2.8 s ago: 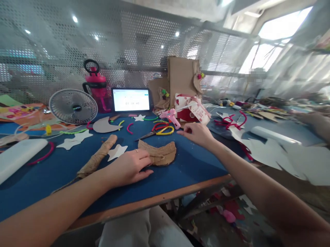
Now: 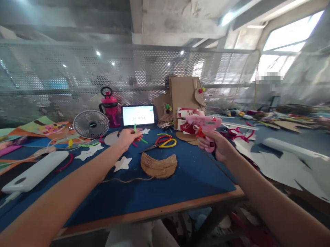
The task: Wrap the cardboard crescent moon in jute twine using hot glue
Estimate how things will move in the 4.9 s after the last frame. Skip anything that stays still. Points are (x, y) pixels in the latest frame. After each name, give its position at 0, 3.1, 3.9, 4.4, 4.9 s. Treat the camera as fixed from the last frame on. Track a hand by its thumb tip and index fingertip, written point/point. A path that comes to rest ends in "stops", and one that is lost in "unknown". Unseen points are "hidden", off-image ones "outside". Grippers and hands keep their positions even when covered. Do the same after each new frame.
pink hot glue gun: (204, 123) (191, 155) (194, 152) (194, 149) (195, 149)
green pipe cleaner: (136, 132) (147, 136) stops
left hand: (143, 132)/(142, 132) (162, 177)/(155, 161) stops
right hand: (200, 131)/(207, 138) (192, 163)/(208, 166) (196, 159)/(214, 161) (197, 156)/(215, 158) (197, 156)/(216, 156)

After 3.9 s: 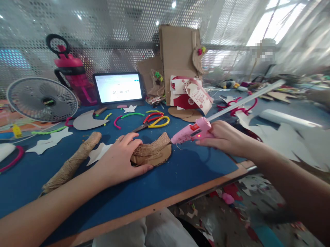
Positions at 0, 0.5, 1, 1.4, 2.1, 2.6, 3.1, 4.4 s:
twine-covered cardboard crescent moon: (153, 153) (153, 153) (152, 153) (151, 155) (149, 160) (147, 160) (138, 162) (145, 163)
pink hot glue gun: (194, 131) (194, 127) (195, 127) (201, 111) (195, 120) stops
left hand: (152, 166)/(143, 147) (151, 166)/(143, 146) (151, 166)/(143, 146) (144, 169)/(142, 145) (133, 171)/(142, 144) (130, 170)/(140, 139) (117, 178)/(117, 169) (101, 195)/(115, 179)
right hand: (196, 140)/(219, 141) (196, 136)/(220, 136) (196, 135)/(220, 134) (197, 122)/(207, 127) (199, 131)/(203, 128) (177, 157)/(170, 147) (158, 195)/(157, 192) (145, 170)/(134, 158)

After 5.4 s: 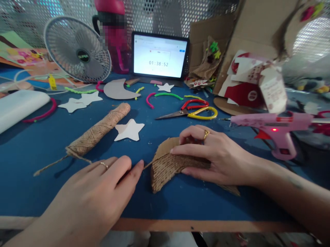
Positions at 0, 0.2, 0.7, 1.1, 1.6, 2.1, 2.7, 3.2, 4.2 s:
twine-covered cardboard crescent moon: (175, 159) (176, 160) (180, 160) (180, 158) (181, 158) (182, 158) (182, 158) (181, 159) (174, 163)
jute twine strand: (147, 166) (95, 163) (99, 169) (100, 169) (98, 169) (98, 169) (97, 170) (96, 170) (93, 169)
left hand: (128, 179)/(141, 166) (168, 199)/(158, 158) (164, 186)/(168, 160) (164, 185)/(167, 158) (163, 185)/(167, 158) (163, 185)/(167, 158) (163, 187)/(161, 159) (162, 187)/(161, 163) (163, 188)/(159, 162)
right hand: (184, 168)/(171, 153) (185, 169)/(172, 154) (185, 169)/(173, 153) (186, 169)/(174, 153) (187, 169)/(179, 152) (187, 170)/(182, 152) (188, 169)/(185, 152) (186, 168)/(175, 152) (182, 177)/(164, 158)

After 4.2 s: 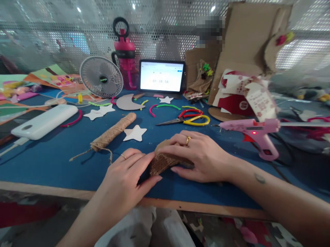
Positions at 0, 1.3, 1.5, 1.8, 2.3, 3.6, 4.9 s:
twine-covered cardboard crescent moon: (168, 156) (169, 156) (170, 156) (171, 154) (174, 154) (179, 151) (173, 156)
left hand: (158, 174)/(155, 154) (158, 173)/(156, 156) (157, 172)/(156, 158) (163, 176)/(161, 152) (172, 176)/(166, 157) (172, 174)/(173, 149) (164, 183)/(154, 160)
right hand: (174, 168)/(160, 153) (176, 168)/(164, 153) (177, 165)/(169, 154) (178, 164)/(170, 149) (179, 164)/(173, 151) (179, 163)/(175, 136) (179, 165)/(169, 144)

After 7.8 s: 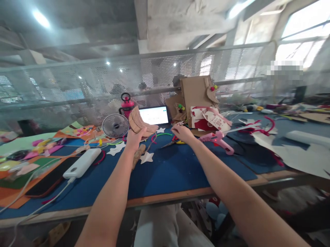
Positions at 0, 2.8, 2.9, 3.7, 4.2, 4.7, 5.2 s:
twine-covered cardboard crescent moon: (139, 125) (142, 122) (142, 122) (142, 123) (142, 123) (136, 121) (153, 135)
jute twine strand: (150, 145) (151, 145) (151, 145) (150, 145) (149, 146) (158, 157) (158, 157)
left hand: (139, 124)/(140, 123) (143, 125)/(137, 120) (143, 125)/(137, 120) (140, 124)/(137, 119) (139, 123)/(138, 120) (132, 121)/(132, 119) (151, 131)/(151, 128)
right hand: (170, 133)/(169, 130) (168, 141)/(173, 153) unknown

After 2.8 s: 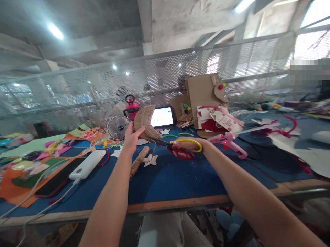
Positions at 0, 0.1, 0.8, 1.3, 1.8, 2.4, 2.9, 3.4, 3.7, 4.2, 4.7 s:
twine-covered cardboard crescent moon: (145, 123) (145, 124) (145, 124) (145, 125) (140, 122) (156, 136) (175, 158) (180, 171) (180, 174) (180, 174) (178, 176)
jute twine strand: (155, 147) (155, 147) (154, 147) (153, 148) (163, 160) (163, 160) hidden hidden hidden hidden hidden
left hand: (146, 126)/(140, 121) (146, 126)/(140, 121) (143, 125)/(141, 121) (142, 124)/(141, 121) (135, 122)/(135, 121) (154, 132)/(154, 130) (177, 159)/(178, 150) (177, 171)/(163, 170) (170, 164)/(165, 162) (168, 158)/(164, 159) (177, 156)/(180, 158)

